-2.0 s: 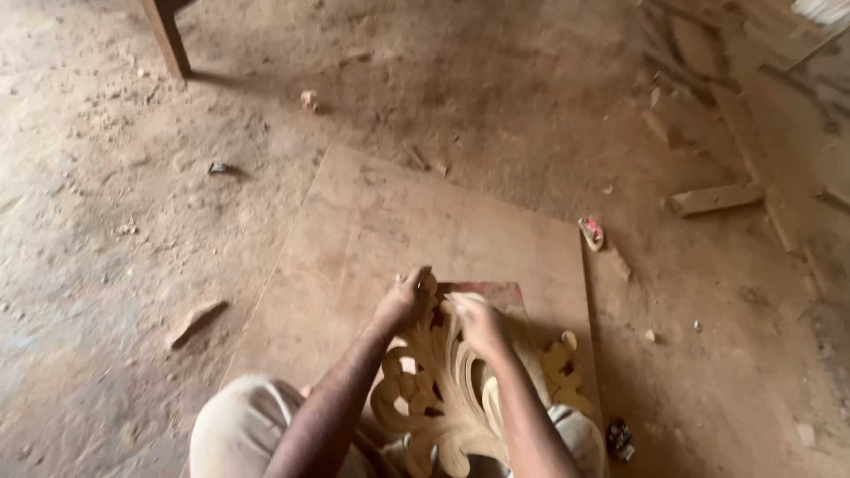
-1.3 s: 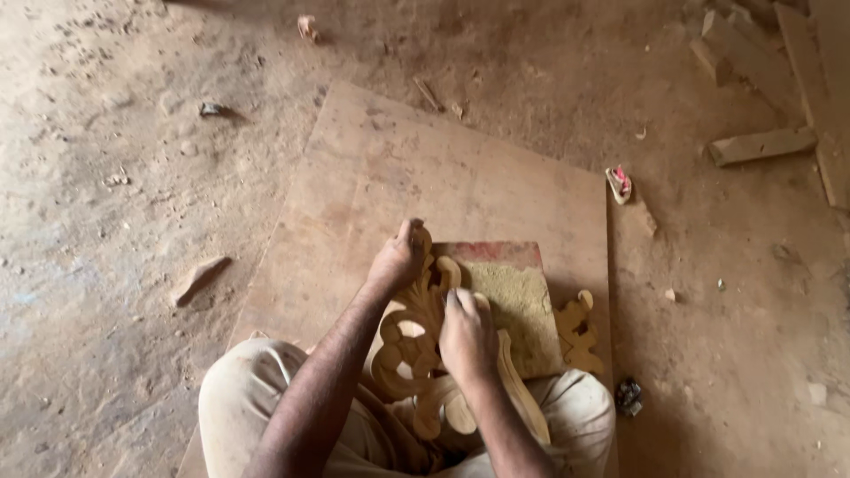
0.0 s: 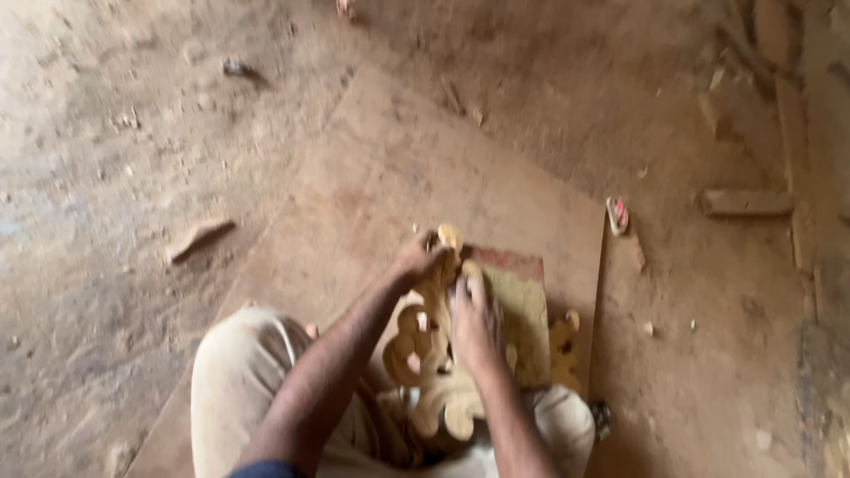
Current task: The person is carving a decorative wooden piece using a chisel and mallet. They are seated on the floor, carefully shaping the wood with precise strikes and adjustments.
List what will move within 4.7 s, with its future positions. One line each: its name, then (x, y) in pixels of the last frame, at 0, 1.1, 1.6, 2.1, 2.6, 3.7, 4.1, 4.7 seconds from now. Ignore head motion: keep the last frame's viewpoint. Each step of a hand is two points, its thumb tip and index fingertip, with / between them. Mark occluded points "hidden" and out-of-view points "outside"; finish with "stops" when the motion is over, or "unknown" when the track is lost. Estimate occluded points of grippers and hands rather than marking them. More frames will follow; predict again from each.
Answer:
carved wooden leaf ornament: (444, 348) (448, 346) (449, 356) (449, 361) (454, 357) (458, 358) (448, 358) (440, 354)
small folded sandpaper piece: (464, 283) (482, 303) (458, 270) (451, 299) (442, 264) hidden hidden hidden
left hand: (450, 252)/(440, 239) (420, 241)/(437, 241) (409, 245)/(429, 246) (424, 254)/(422, 253) (418, 253)/(413, 259) (458, 278)/(431, 277) (452, 265)/(431, 266) (456, 269)/(433, 270)
right hand: (455, 312)/(464, 290) (488, 314)/(491, 293) (458, 284)/(460, 269) (449, 301)/(442, 281) (451, 275)/(445, 261) (470, 260)/(471, 265) stops

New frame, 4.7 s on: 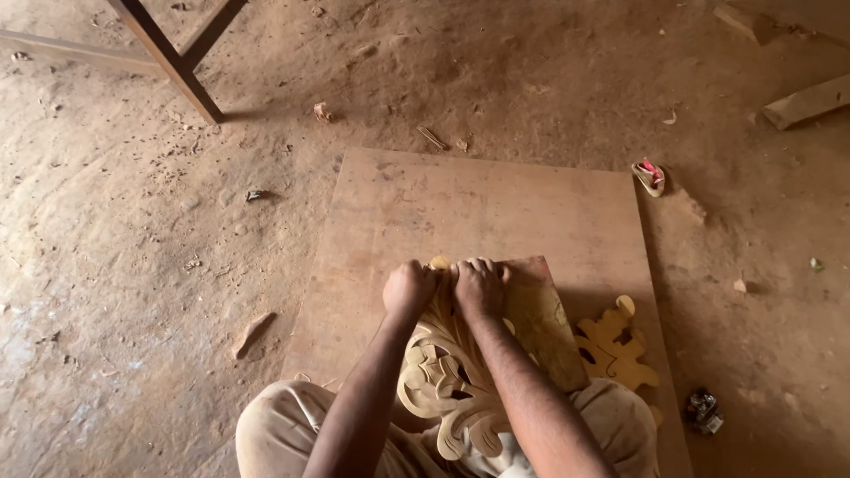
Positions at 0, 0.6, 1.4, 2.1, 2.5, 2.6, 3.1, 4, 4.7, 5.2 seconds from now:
left hand: (433, 280)/(417, 288) (434, 285)/(420, 294) (435, 287)/(418, 302) (439, 297)/(426, 303) (438, 298)/(428, 304) (440, 289)/(429, 296) (440, 282)/(431, 293) (445, 296)/(435, 306) (441, 297)/(432, 305) (440, 284)/(430, 293)

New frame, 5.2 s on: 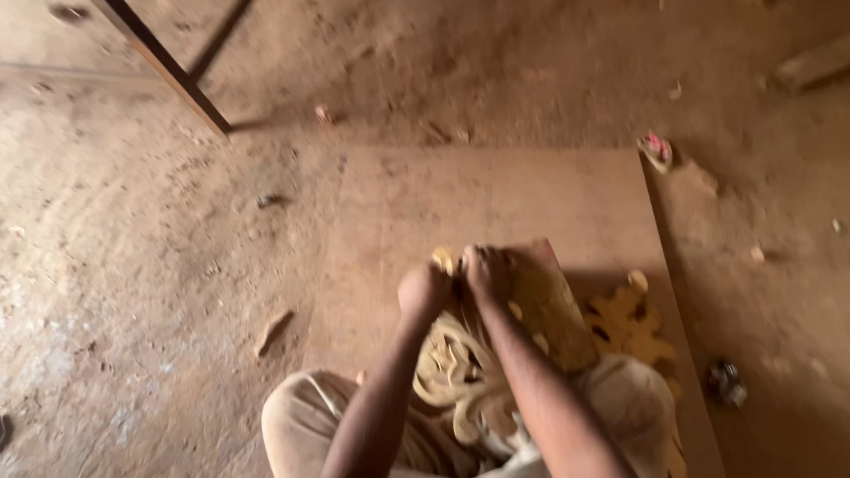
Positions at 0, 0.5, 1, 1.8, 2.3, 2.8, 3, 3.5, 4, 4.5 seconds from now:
carved wooden leaf ornament: (469, 349) (465, 361) (470, 360) (472, 357) (471, 354) (465, 369) (479, 375) (483, 371) (497, 376) (496, 378)
small folded sandpaper piece: hidden hidden hidden hidden hidden (442, 301) (427, 300) (430, 287) (448, 293) (445, 297)
left hand: (448, 276)/(439, 286) (451, 277)/(441, 281) (451, 283)/(441, 291) (445, 279)/(439, 291) (461, 290)/(444, 294) (437, 301)/(439, 295) (442, 311)/(418, 285) (451, 317)/(426, 290) (463, 321)/(445, 294) (463, 337)/(469, 306)
right hand: (467, 263)/(468, 265) (471, 263)/(472, 262) (474, 262)/(474, 262) (473, 265)/(476, 264) (470, 270)/(472, 269) (465, 307)/(459, 273) (437, 299)/(442, 265) (425, 302)/(434, 259) (434, 293)/(448, 253) (426, 311)/(437, 264)

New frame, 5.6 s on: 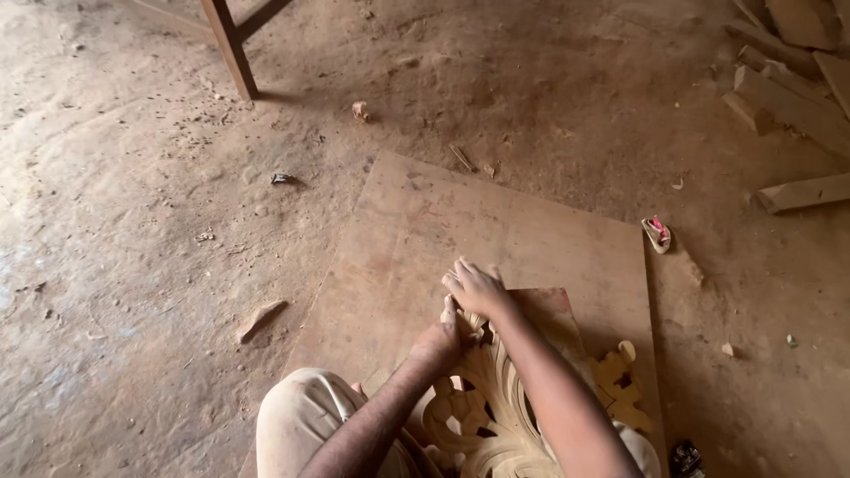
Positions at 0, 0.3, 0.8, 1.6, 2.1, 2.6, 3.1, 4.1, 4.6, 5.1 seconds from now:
carved wooden leaf ornament: (494, 401) (488, 406) (491, 404) (490, 348) (485, 350) (472, 346) (472, 356) (475, 355) (474, 352) (483, 365)
small folded sandpaper piece: (450, 305) (510, 265) (481, 342) (579, 412) (535, 383) (480, 335) (479, 355) (484, 337) (481, 330) (483, 348)
left hand: (471, 343)/(448, 304) (471, 339)/(439, 299) (452, 325)/(454, 302) (414, 281)/(402, 290) (446, 317)/(434, 301) (450, 305)/(430, 301) (450, 301)/(433, 296) (449, 306)/(433, 298) (443, 302)/(436, 305) (440, 298)/(435, 299)
right hand: (450, 285)/(460, 258) (499, 274)/(501, 256) (500, 365)/(486, 352) (577, 442)/(579, 407) (527, 378)/(533, 381) (471, 341)/(479, 337) (464, 336)/(474, 336) (474, 343)/(483, 344) (478, 331)/(489, 340) (468, 324)/(479, 320)

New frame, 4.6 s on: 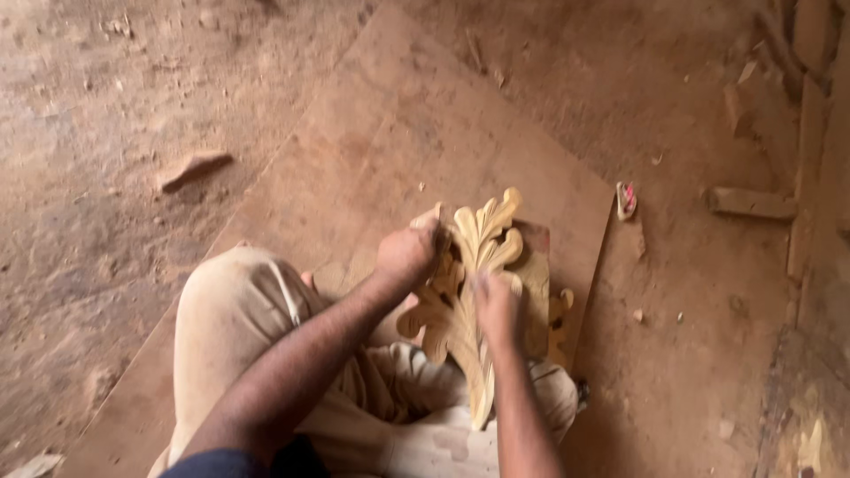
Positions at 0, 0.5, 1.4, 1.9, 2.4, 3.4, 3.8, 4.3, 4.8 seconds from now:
carved wooden leaf ornament: (467, 301) (473, 315) (475, 313) (477, 309) (477, 310) (475, 317) stops
small folded sandpaper piece: (479, 280) (485, 303) (475, 297) (475, 255) (463, 287) (482, 294) (485, 297) (482, 317) (497, 285)
left hand: (445, 243)/(434, 242) (442, 237)/(434, 235) (444, 236)/(435, 240) (432, 223)/(438, 249) (426, 211)/(436, 236) (431, 221)/(437, 248) (448, 246)/(429, 260) (448, 251)/(429, 248) (451, 259)/(431, 264)
right hand: (477, 282)/(483, 292) (475, 276)/(484, 273) (468, 271)/(473, 268) (477, 266)/(483, 274) (460, 289)/(475, 289) (476, 286)/(485, 288) (483, 298)/(489, 306) (491, 290)/(495, 293) (488, 288)/(490, 299)

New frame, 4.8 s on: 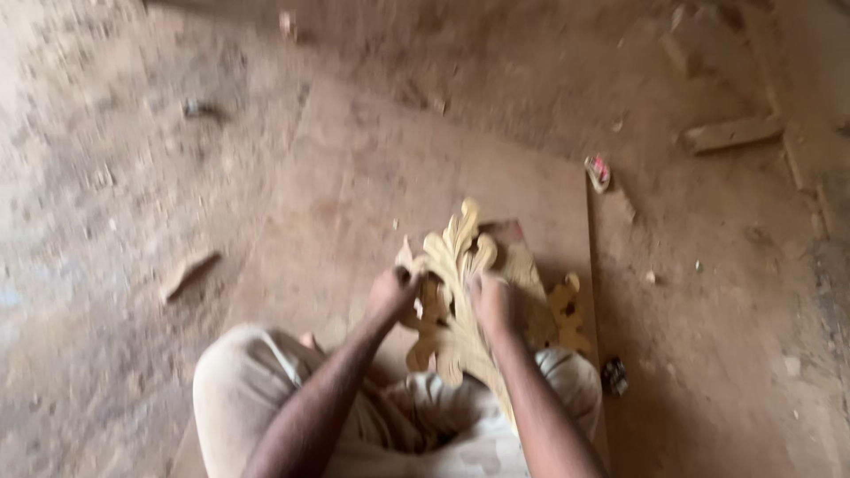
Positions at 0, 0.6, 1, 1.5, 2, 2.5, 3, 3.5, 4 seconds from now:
small folded sandpaper piece: (473, 281) (470, 320) (467, 290) (475, 322) (466, 287) (466, 305) (475, 319) (468, 286) (471, 325)
right hand: (465, 287)/(472, 297) (471, 324)/(477, 295) (469, 318)/(468, 290) (473, 312)/(466, 280) (467, 313)/(466, 284) (472, 315)/(471, 297) (467, 315)/(468, 289) (472, 313)/(473, 302) (471, 307)/(473, 288)

